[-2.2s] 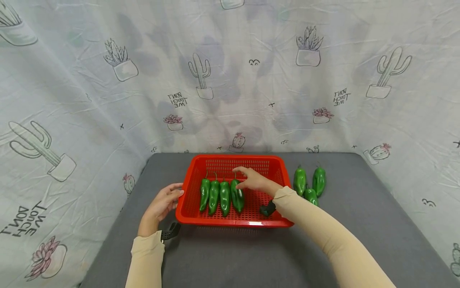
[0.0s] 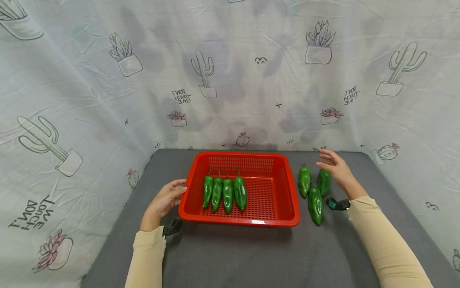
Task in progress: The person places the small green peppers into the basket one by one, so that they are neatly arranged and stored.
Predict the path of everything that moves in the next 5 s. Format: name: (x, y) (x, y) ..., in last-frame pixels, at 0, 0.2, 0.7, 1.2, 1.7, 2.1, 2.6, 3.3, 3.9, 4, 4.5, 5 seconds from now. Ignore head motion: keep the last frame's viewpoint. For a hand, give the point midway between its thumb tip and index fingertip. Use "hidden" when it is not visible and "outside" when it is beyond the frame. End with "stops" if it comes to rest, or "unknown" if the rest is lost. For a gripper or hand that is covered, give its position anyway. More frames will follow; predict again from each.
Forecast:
green pepper: (323, 182) (323, 182) (323, 182) (323, 181) (323, 182) (323, 181) (324, 179) (326, 167) (318, 160) (316, 159) (307, 154) (298, 150)
right hand: (318, 156) (324, 162) (324, 173) (319, 175) (317, 176) (318, 176) (323, 172) (323, 160) (315, 152) (313, 152) (304, 147) (295, 142)

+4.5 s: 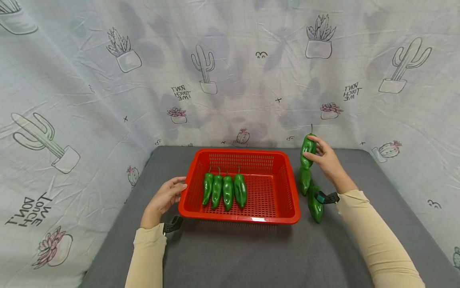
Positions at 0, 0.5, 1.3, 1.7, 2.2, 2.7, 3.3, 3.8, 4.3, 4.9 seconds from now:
green pepper: (308, 151) (298, 147) (273, 151) (263, 157) (254, 164) (251, 168) (250, 176) (250, 182) (249, 187) (250, 188)
right hand: (305, 144) (295, 140) (270, 144) (258, 150) (248, 157) (244, 163) (242, 171) (242, 177) (242, 181) (242, 184)

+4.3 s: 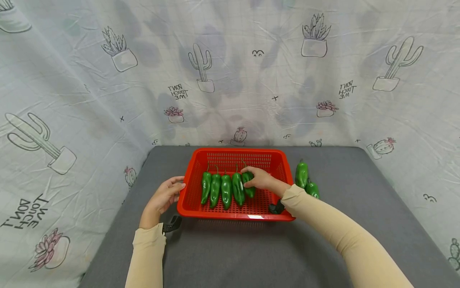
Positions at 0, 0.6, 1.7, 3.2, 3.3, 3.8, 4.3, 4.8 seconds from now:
right hand: (240, 179) (241, 182) (240, 185) (244, 162) (247, 156) (292, 136) (316, 169) (312, 191)

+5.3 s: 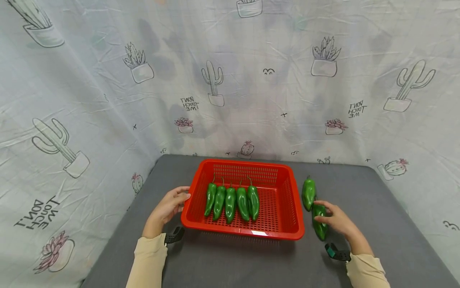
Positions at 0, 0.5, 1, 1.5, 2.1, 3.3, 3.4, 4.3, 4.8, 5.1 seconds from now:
green pepper: (320, 222) (321, 221) (322, 221) (322, 222) (330, 218) (316, 192) (314, 191) (291, 177) (275, 179) (269, 183)
right hand: (313, 213) (313, 213) (313, 212) (315, 212) (323, 208) (311, 178) (308, 177) (286, 165) (270, 169) (263, 174)

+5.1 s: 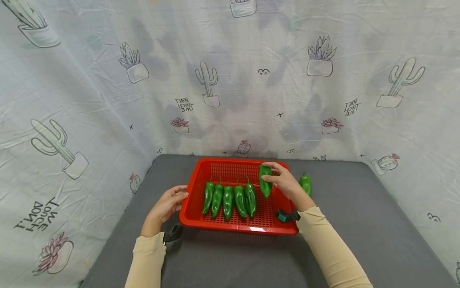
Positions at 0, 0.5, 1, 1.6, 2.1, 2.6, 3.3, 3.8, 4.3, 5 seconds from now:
green pepper: (265, 180) (263, 186) (262, 192) (262, 198) (262, 200) (262, 201) (261, 202) stops
right hand: (260, 172) (258, 178) (256, 184) (254, 190) (254, 193) (256, 194) (255, 196) (254, 198) (252, 198) (253, 190)

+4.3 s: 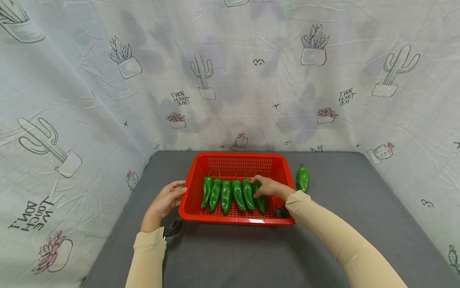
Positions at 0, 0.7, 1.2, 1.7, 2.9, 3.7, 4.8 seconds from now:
right hand: (250, 191) (251, 183) (254, 173) (264, 161) (303, 163) (299, 175) (297, 177)

